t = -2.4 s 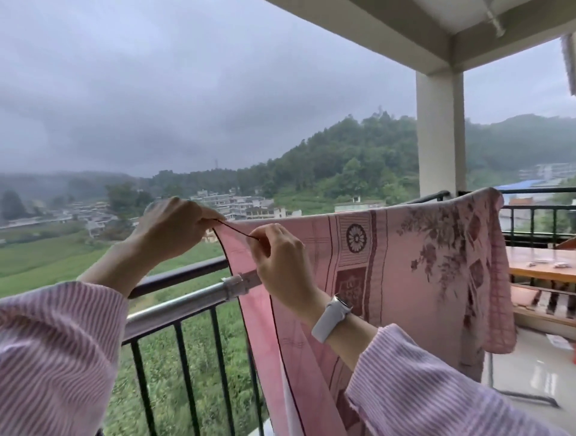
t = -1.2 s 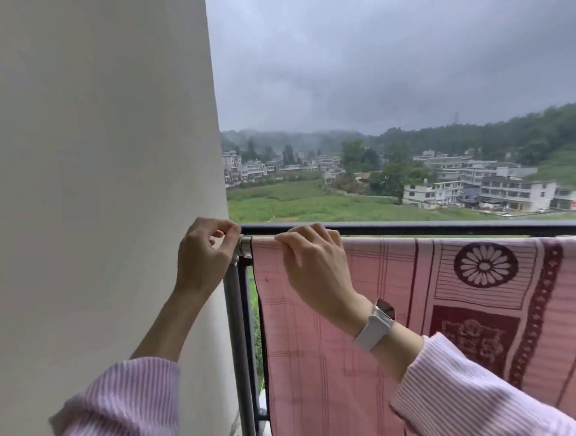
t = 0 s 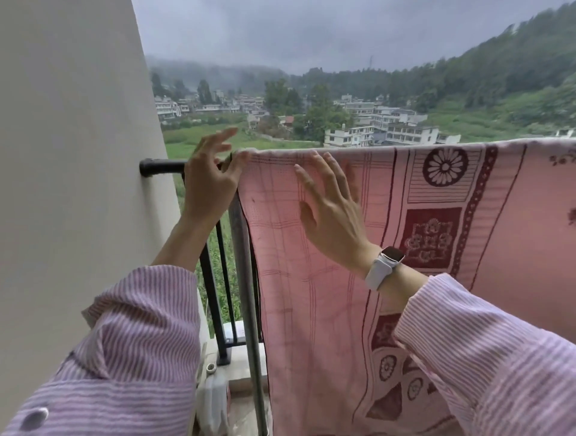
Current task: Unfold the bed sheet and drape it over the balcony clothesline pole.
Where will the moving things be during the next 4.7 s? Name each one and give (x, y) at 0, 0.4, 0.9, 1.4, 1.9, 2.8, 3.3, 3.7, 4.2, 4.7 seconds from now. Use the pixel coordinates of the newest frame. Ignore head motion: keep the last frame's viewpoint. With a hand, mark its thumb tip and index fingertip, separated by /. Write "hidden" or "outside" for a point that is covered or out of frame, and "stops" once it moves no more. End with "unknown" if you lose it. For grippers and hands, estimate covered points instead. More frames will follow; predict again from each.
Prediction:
pink patterned bed sheet: (441, 279) (423, 282) (387, 276) (411, 274) (394, 273) (404, 279) (400, 258) (411, 252) (431, 259) (422, 260)
left hand: (247, 149)/(240, 131) (262, 217)/(245, 202) (269, 247)/(271, 234) (287, 262)/(281, 252) (257, 289)/(258, 290) (257, 180)/(253, 179) (230, 182)/(232, 184) (233, 150)/(233, 164) (277, 163)/(271, 144) (234, 152)/(234, 143)
right hand: (306, 198)/(299, 164) (300, 238)/(298, 205) (285, 272)/(288, 270) (340, 268)/(340, 264) (334, 282)/(332, 279) (308, 238)/(291, 217) (304, 187)/(290, 159) (298, 183)/(284, 155) (326, 178)/(316, 153) (309, 168)/(312, 148)

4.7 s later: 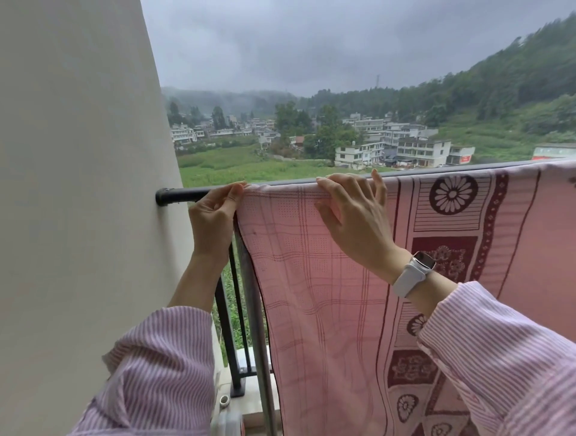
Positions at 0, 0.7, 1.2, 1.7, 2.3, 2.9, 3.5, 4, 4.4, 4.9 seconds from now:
pink patterned bed sheet: (441, 297) (428, 300) (421, 290) (503, 287) outside outside outside outside outside outside
left hand: (243, 188)/(243, 179) (241, 222)/(241, 215) (227, 199)/(212, 180) (366, 196)/(352, 180) outside/(564, 160) outside outside outside outside outside
right hand: (318, 201)/(320, 180) (313, 210)/(304, 183) (323, 207)/(313, 182) (433, 192)/(422, 171) outside outside outside outside outside outside

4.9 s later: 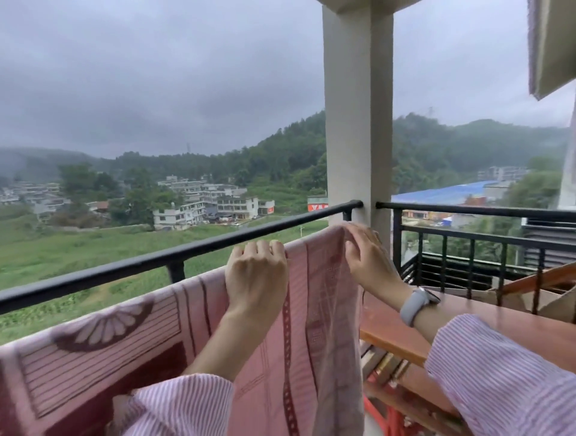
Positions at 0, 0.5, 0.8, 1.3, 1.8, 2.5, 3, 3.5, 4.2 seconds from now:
pink patterned bed sheet: (216, 346) (291, 302) (306, 309) (307, 334) (309, 329) (310, 360) (304, 353) (294, 349) (307, 335)
left hand: (271, 275)/(267, 269) (334, 238)/(323, 237) (342, 236)/(329, 227) (330, 238)/(324, 226) (339, 230)/(326, 223) (361, 299)/(349, 274) (380, 330)/(357, 314) (360, 331)/(350, 319) (388, 351)/(370, 332)
right hand: (349, 241)/(344, 224) (357, 236)/(356, 232) (359, 231)/(362, 231) (357, 228)/(354, 228) (360, 216)/(360, 218) (358, 268)/(355, 269) (364, 303)/(352, 295) (354, 303)/(353, 307) (375, 314)/(367, 312)

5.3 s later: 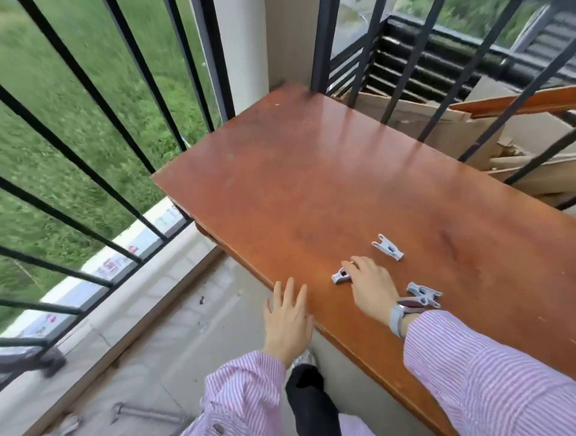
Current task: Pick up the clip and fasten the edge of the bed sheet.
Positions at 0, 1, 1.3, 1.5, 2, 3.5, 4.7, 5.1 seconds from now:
white plastic clip: (342, 275) outside hidden hidden hidden hidden hidden hidden
white plastic clip: (416, 301) hidden hidden hidden hidden hidden (399, 301) (375, 297)
left hand: (309, 336)/(301, 303) outside unknown
right hand: (359, 278)/(344, 255) outside unknown

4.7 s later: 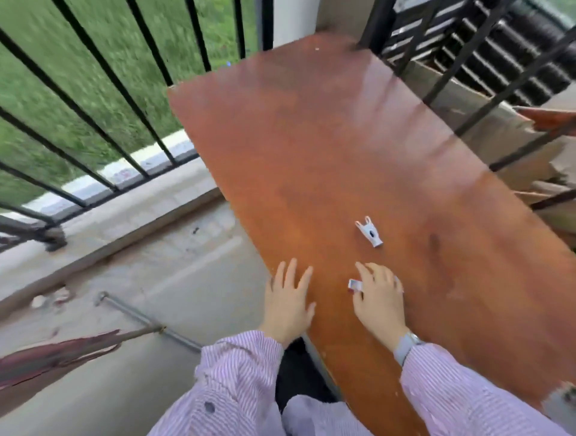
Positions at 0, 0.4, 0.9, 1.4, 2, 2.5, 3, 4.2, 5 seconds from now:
pink patterned bed sheet: (45, 364) (45, 364) (45, 364) outside outside outside outside (67, 358) (67, 358)
white plastic clip: (356, 285) (332, 272) (48, 328) outside outside outside outside outside hidden
left hand: (315, 297)/(309, 262) (294, 290)/(291, 266) outside outside outside outside outside outside (326, 313)/(320, 281)
right hand: (357, 295)/(356, 273) (333, 279)/(333, 272) (48, 338)/(68, 325) outside outside outside outside/(9, 367) (5, 360)/outside (377, 290)/(386, 278)

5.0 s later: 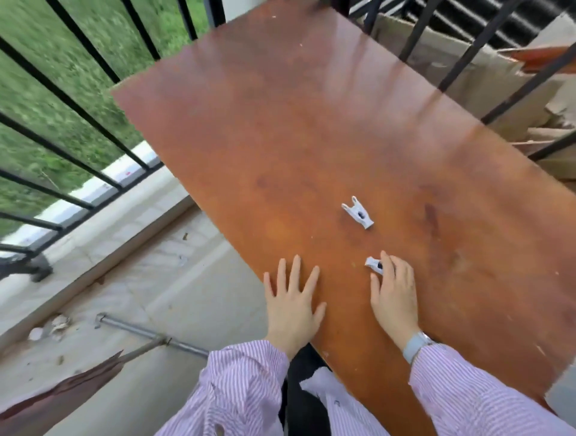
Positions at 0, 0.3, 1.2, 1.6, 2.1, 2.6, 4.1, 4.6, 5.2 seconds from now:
white plastic clip: (375, 265) (310, 272) hidden hidden hidden hidden hidden hidden hidden
left hand: (322, 309)/(312, 275) (269, 316)/(258, 286) unknown
right hand: (374, 275)/(383, 260) (311, 279)/(309, 266) unknown

